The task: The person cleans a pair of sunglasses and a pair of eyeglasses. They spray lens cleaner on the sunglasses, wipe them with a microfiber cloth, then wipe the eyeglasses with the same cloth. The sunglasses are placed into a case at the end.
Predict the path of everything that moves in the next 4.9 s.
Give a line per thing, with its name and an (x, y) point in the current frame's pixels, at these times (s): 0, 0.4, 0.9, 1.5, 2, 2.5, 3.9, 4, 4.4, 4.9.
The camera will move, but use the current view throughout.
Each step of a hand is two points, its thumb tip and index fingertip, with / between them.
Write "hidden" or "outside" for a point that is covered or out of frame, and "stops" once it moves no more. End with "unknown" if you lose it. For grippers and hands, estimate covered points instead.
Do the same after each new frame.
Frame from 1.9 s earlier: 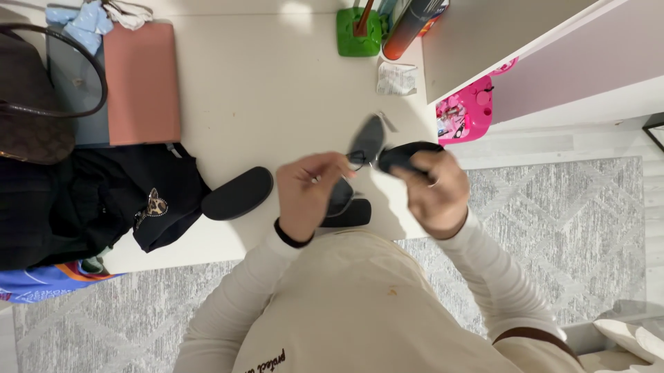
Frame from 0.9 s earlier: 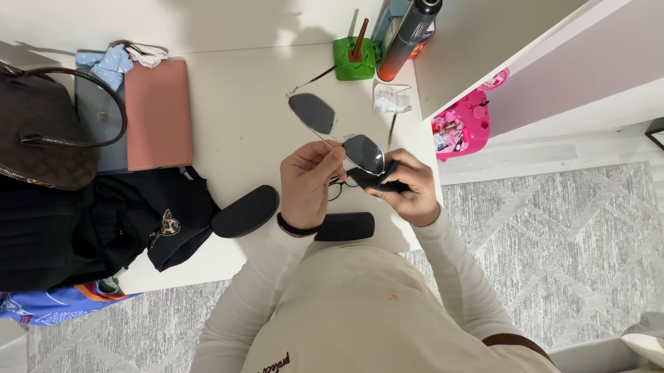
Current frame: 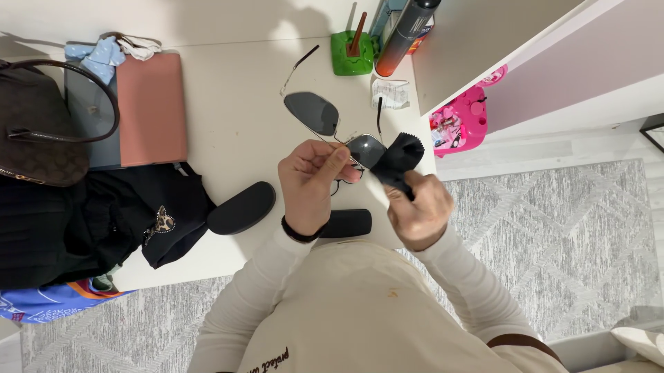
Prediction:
metal-framed dark sunglasses: (340, 135) (342, 140) (343, 141) (351, 147) (349, 145) (352, 147) (359, 145) (361, 146) (366, 148) (369, 146)
black microfiber cloth: (398, 162) (409, 154) (391, 158) (397, 151) (391, 148) (454, 111) (406, 158) (409, 151) (411, 133) (385, 166)
left hand: (344, 150)/(343, 155) (346, 154)/(344, 161) (349, 158)/(349, 159) (358, 164)/(356, 165) (352, 164)/(350, 166) (353, 162)/(351, 162) (366, 162)/(363, 166) (362, 161)/(360, 165) (367, 165)/(364, 169) (364, 162)/(359, 165)
right hand: (395, 177)/(382, 179) (410, 173)/(394, 178) (394, 179)/(385, 186) (403, 176)/(388, 180) (413, 163)/(400, 168) (441, 116)/(453, 126) (405, 158)/(407, 164) (426, 147)/(424, 158) (422, 130)/(420, 163) (367, 177)/(378, 168)

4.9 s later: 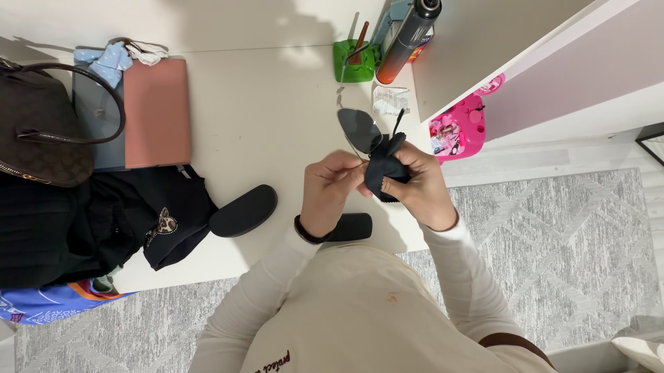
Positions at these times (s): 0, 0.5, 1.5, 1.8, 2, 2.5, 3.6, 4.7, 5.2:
metal-framed dark sunglasses: (371, 151) (369, 151) (365, 154) (366, 148) (369, 157) (346, 165) (366, 160) (345, 150) (340, 142)
black microfiber cloth: (386, 171) (383, 172) (397, 157) (400, 155) (419, 147) (427, 148) (391, 189) (414, 161) (409, 173)
left hand: (366, 167)/(361, 170) (365, 165)/(363, 169) (367, 166)/(367, 174) (370, 166)/(371, 176) (367, 173)/(368, 182) (343, 179)/(346, 188) (363, 176)/(366, 189) (341, 161)/(343, 174) (334, 151)/(337, 164)
right hand: (369, 181)/(379, 173) (374, 179)/(382, 187) (391, 154)/(395, 180) (393, 149)/(396, 182) (419, 144)/(415, 171) (424, 168)/(425, 164) (370, 194)/(393, 208) (419, 173)/(425, 166) (417, 181)/(426, 177)

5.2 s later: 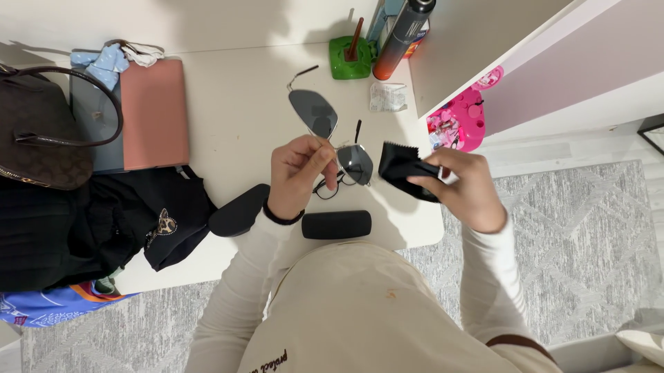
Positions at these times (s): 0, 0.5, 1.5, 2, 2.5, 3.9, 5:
metal-framed dark sunglasses: (335, 141) (339, 145) (350, 153) (335, 152) (356, 185) (348, 164) (338, 123)
black microfiber cloth: (407, 171) (424, 180) (427, 161) (415, 163) (415, 154) (387, 140) (366, 190)
left hand: (329, 150)/(333, 163) (332, 152)/(334, 164) (344, 162)/(347, 173) (330, 162)/(332, 173) (346, 187)/(349, 199) (336, 169)/(340, 181) (346, 150)/(353, 151)
right hand: (415, 179)/(423, 174) (420, 184)/(428, 181) (444, 137)/(445, 143) (435, 142)/(439, 150) (414, 140)/(419, 135) (408, 133)/(422, 136) (389, 111)/(397, 120)

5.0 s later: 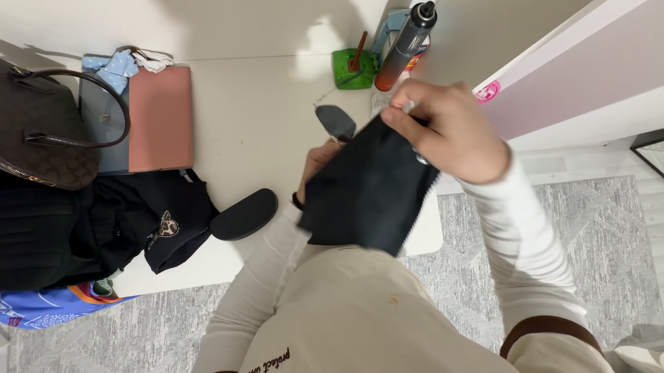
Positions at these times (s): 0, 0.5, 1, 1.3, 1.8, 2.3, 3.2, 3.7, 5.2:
metal-framed dark sunglasses: (339, 126) (328, 115) (355, 127) (359, 126) (362, 134) (354, 136) (357, 142) (366, 146) (360, 165)
black microfiber cloth: (368, 190) (349, 155) (355, 169) (355, 170) (353, 185) (354, 188) (363, 184) (376, 187) (401, 220)
left hand: (347, 153)/(354, 154) (348, 157)/(355, 159) (346, 155)/(353, 156) (344, 155)/(350, 157) (348, 170)/(354, 172) (348, 166)/(352, 166) (356, 167)/(361, 172) (366, 172)/(370, 185) (351, 175)/(355, 193)
right hand: (393, 114)/(400, 123) (377, 166)/(393, 155) (372, 165)/(376, 170) (374, 159)/(378, 171) (373, 182)/(386, 194) (373, 191)/(384, 200) (381, 197)/(378, 189) (384, 182)/(385, 181) (392, 170)/(399, 191)

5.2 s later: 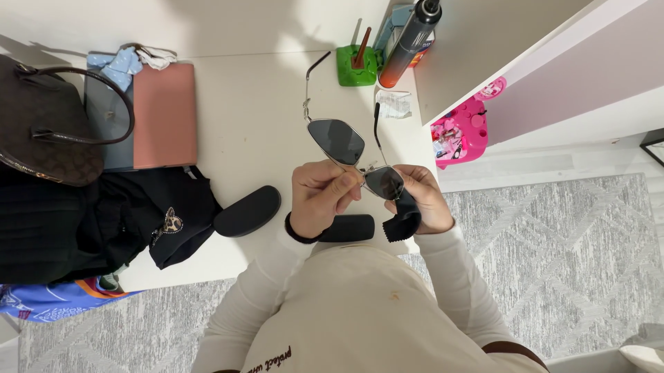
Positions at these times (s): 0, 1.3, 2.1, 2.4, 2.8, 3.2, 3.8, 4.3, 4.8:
metal-framed dark sunglasses: (361, 163) (373, 144) (364, 157) (361, 155) (359, 166) (342, 167) (353, 188) stops
black microfiber cloth: (403, 219) (428, 182) (424, 163) (417, 166) (421, 189) (415, 195) (377, 179) (382, 200) (374, 191)
left hand: (352, 173)/(356, 191) (320, 148)/(322, 135) (309, 160)/(315, 151) (303, 162)/(312, 155) (297, 155)/(300, 151) (279, 152)/(287, 160) (303, 164)/(306, 168) stops
right hand: (394, 168)/(401, 189) (435, 172)/(434, 174) (434, 163)/(427, 156) (429, 154)/(421, 148) (430, 184)/(427, 177) (421, 175)/(416, 170) (384, 161)/(392, 165) (374, 199)/(373, 193) (370, 185)/(378, 191)

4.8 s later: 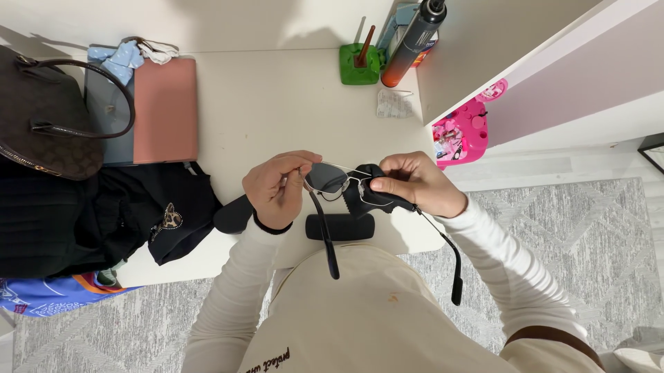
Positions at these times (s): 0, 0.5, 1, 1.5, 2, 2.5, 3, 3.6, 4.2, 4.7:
metal-framed dark sunglasses: (353, 185) (355, 188) (354, 191) (347, 189) (322, 164) (359, 153) (358, 162) (365, 166) (360, 176) (364, 194)
black microfiber cloth: (376, 190) (382, 172) (378, 197) (380, 199) (414, 170) (422, 164) (418, 168) (427, 169) (414, 183) (405, 193)
left hand: (302, 164)/(309, 167) (300, 164)/(309, 167) (306, 162)/(312, 166) (288, 157)/(297, 163) (261, 152)/(268, 151) (288, 149)/(292, 144) (296, 161)/(304, 153) (299, 169)/(324, 155) (298, 167)/(325, 159) (302, 186)/(294, 172)
right hand: (372, 184)/(380, 190) (381, 164)/(389, 171) (367, 196)/(379, 202) (375, 195)/(388, 201) (393, 179)/(394, 148) (426, 162)/(426, 159) (419, 149)/(418, 151) (424, 151)/(434, 148) (415, 165)/(404, 162) (406, 181)/(401, 181)

